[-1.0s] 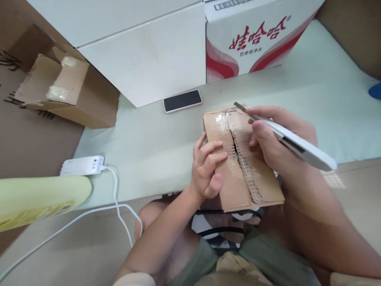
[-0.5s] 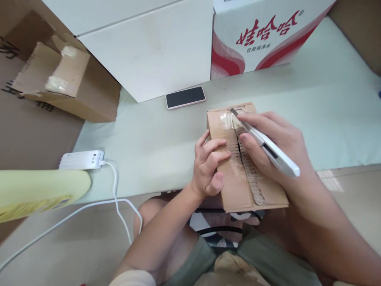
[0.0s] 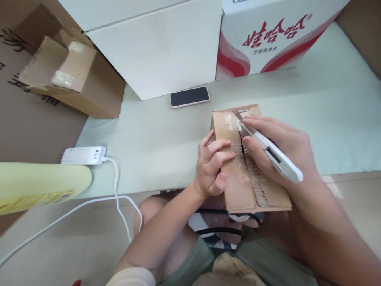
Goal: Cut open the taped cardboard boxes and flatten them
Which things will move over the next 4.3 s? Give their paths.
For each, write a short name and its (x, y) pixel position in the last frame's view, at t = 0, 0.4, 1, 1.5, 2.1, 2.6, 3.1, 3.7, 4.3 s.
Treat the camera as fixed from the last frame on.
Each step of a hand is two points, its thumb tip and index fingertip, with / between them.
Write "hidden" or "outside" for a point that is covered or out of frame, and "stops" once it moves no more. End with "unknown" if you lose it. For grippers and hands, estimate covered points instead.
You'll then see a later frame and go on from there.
white utility knife: (273, 151) (274, 152) (275, 154) (278, 156) (274, 155) (275, 159) (277, 158) (277, 159) (274, 162)
right hand: (246, 137)/(240, 125) (249, 138)/(240, 127) (250, 142)/(239, 129) (251, 143)/(240, 130) (250, 143)/(238, 131) (251, 144)/(244, 146) stops

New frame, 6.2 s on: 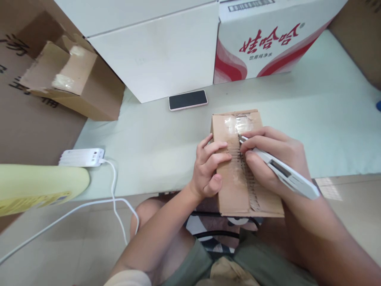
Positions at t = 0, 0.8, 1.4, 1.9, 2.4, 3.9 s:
white utility knife: (280, 168) (291, 168) (299, 168) (307, 170) (307, 171) (314, 176)
right hand: (248, 152)/(240, 155) (255, 144)/(250, 147) (259, 142)/(251, 147) (268, 144)/(255, 146) (268, 144)/(255, 147) (263, 148)/(264, 144)

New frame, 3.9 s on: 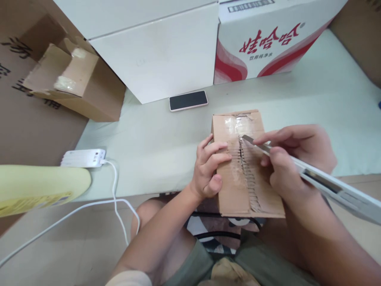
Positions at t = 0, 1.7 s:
small brown cardboard box with torn seam: (246, 164) (211, 132)
white utility knife: (316, 176) (255, 134)
left hand: (222, 178)/(231, 160) (178, 132)/(183, 134)
right hand: (264, 148)/(265, 144) (251, 142)/(244, 132)

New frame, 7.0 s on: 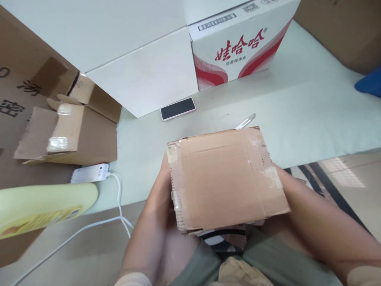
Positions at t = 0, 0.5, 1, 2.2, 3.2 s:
small brown cardboard box with torn seam: hidden hidden (204, 179) (188, 126) outside

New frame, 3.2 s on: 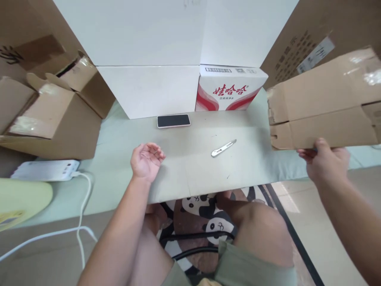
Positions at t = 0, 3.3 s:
small brown cardboard box with torn seam: (326, 103) (273, 100)
brown cardboard box with black markings: (51, 121) (179, 169)
left hand: (144, 143)/(153, 149) (142, 136)/(149, 139)
right hand: (312, 139)/(315, 141) (209, 178)/(212, 159)

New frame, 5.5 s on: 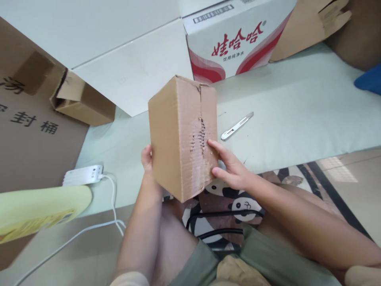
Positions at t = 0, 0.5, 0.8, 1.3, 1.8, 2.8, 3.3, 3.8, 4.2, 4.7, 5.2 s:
white utility knife: (237, 126) (237, 126) (235, 131) (254, 124) (241, 138) (227, 149) (227, 146) (224, 149) (236, 153) (224, 147) hidden
brown cardboard box with black markings: (182, 137) (165, 123) (161, 121) (161, 120) (162, 121) (164, 122) (159, 121) (151, 121) (145, 121) (162, 121) (186, 132)
right hand: (211, 171)/(204, 140) (230, 142)/(223, 133) (228, 134)/(222, 134) (252, 116)/(255, 121) (257, 118)/(235, 134) (228, 141)/(219, 149) (228, 142)/(220, 146) (221, 146)/(217, 150) (238, 135)/(230, 152) (221, 151)/(220, 144) (208, 149)/(208, 125)

